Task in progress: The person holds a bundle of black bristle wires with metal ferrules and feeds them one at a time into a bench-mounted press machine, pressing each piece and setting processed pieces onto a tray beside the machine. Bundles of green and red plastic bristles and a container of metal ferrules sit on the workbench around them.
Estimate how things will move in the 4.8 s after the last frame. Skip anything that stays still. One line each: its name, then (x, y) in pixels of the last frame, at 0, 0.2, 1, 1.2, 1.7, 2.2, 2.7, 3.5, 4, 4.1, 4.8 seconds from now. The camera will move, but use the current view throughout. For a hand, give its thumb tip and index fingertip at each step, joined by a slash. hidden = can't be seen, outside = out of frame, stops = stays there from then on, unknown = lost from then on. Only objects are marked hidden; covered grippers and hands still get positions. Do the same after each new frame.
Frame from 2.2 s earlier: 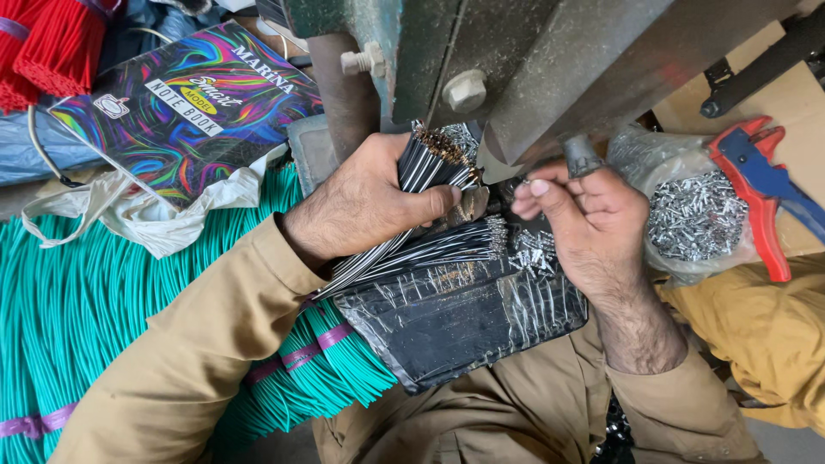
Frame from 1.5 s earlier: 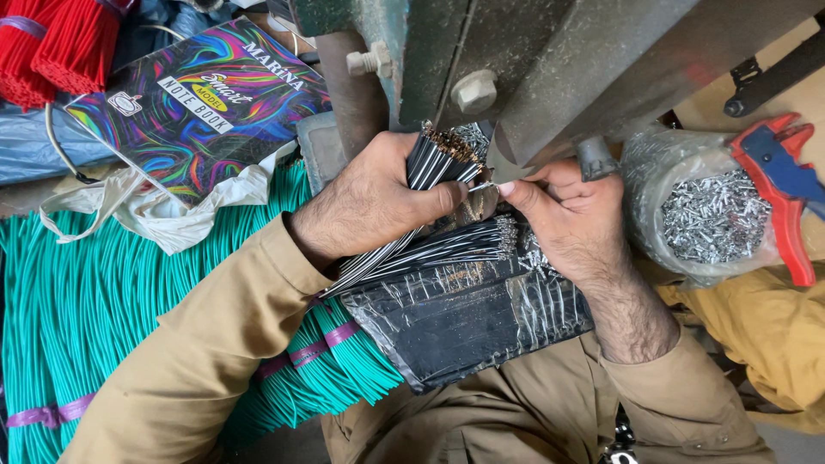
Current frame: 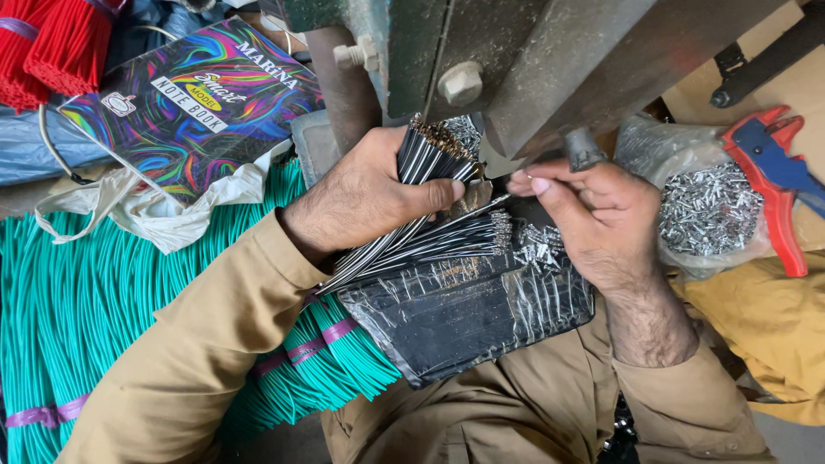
bundle of black wires with white stripes: (420, 170) (373, 169) (430, 162) (454, 174) (450, 182) (482, 184) (469, 179) (476, 168) (485, 172) (488, 184) (468, 167)
small metal ferrule: hidden hidden hidden hidden hidden (584, 254) (563, 226) (526, 176) (535, 180) (552, 202) hidden
left hand: (460, 192)/(457, 185) (403, 191)/(406, 179) (463, 179)/(461, 169) (489, 190)/(484, 185) (489, 202)/(485, 197) (519, 202)/(510, 200) (508, 200)/(501, 193) (506, 186)/(508, 181) (518, 192)/(518, 187) (521, 204)/(522, 195) (499, 188)/(500, 182)
right hand: (541, 186)/(535, 178) (464, 179)/(475, 173) (500, 172)/(496, 167) (523, 182)/(521, 176) (570, 242)/(568, 228) (594, 261)/(597, 251) (566, 186)/(560, 182) (538, 178)/(540, 174) (541, 178)/(549, 181) (545, 176)/(557, 178) (543, 174)/(548, 175)

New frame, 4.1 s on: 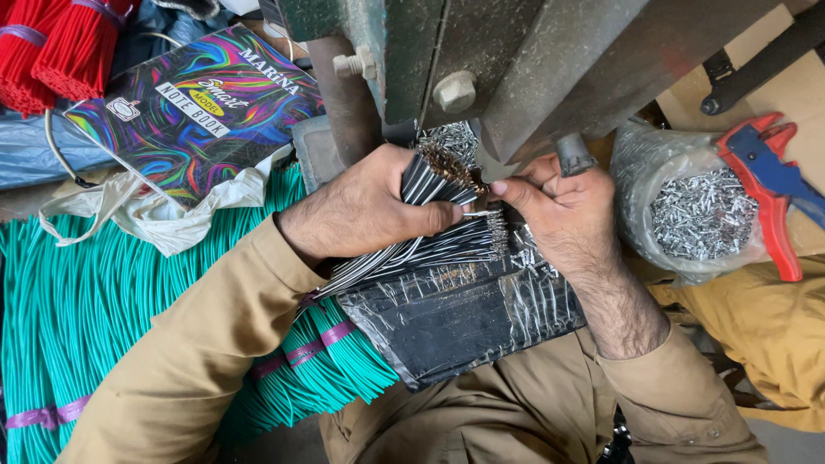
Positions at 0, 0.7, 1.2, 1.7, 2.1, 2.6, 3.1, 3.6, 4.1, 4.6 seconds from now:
bundle of black wires with white stripes: (421, 192) (401, 172) (418, 174) (419, 171) (432, 182) (423, 175) (419, 167) (423, 170) (430, 172) (435, 172)
small metal ferrule: hidden hidden hidden hidden (530, 228) (511, 206) (492, 182) (489, 181) (497, 182) (499, 181)
left hand: (456, 215)/(460, 204) (434, 196)/(438, 190) (454, 200)/(459, 190) (460, 190)/(456, 194) (473, 209)/(476, 200) (461, 199)/(460, 193) (453, 191)/(461, 178) (456, 194)/(463, 184) (462, 196)/(466, 189) (467, 196)/(473, 187)
right hand: (498, 184)/(511, 187) (493, 181)/(499, 184) (494, 183)/(494, 178) (524, 204)/(518, 191) (543, 236)/(539, 220) (542, 191)/(540, 183) (511, 180)/(515, 178) (507, 183)/(505, 176) (513, 182)/(514, 177) (514, 183)/(511, 175)

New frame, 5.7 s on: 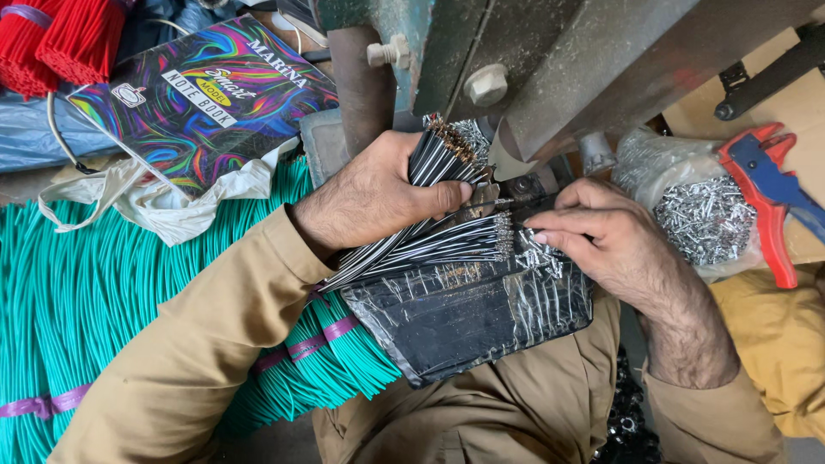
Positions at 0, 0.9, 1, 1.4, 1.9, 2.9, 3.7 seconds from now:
bundle of black wires with white stripes: (431, 171) (414, 165) (416, 165) (422, 168) (421, 172) (417, 180) (425, 178)
small metal ferrule: (528, 232) (481, 179) (481, 179) (485, 181) hidden hidden hidden
small metal ferrule: hidden hidden hidden hidden hidden (513, 185) (486, 186)
left hand: (469, 198)/(467, 193) (444, 190)/(449, 179) (443, 190)/(448, 182) (452, 193)/(461, 178) (455, 196)/(455, 186) (453, 213)/(452, 192) (453, 209)/(460, 190)
right hand: (546, 236)/(534, 220) (496, 180)/(498, 176) (495, 182)/(495, 177) (498, 182)/(497, 176) (503, 189)/(503, 186) (530, 186)/(530, 178) (501, 189)/(503, 186)

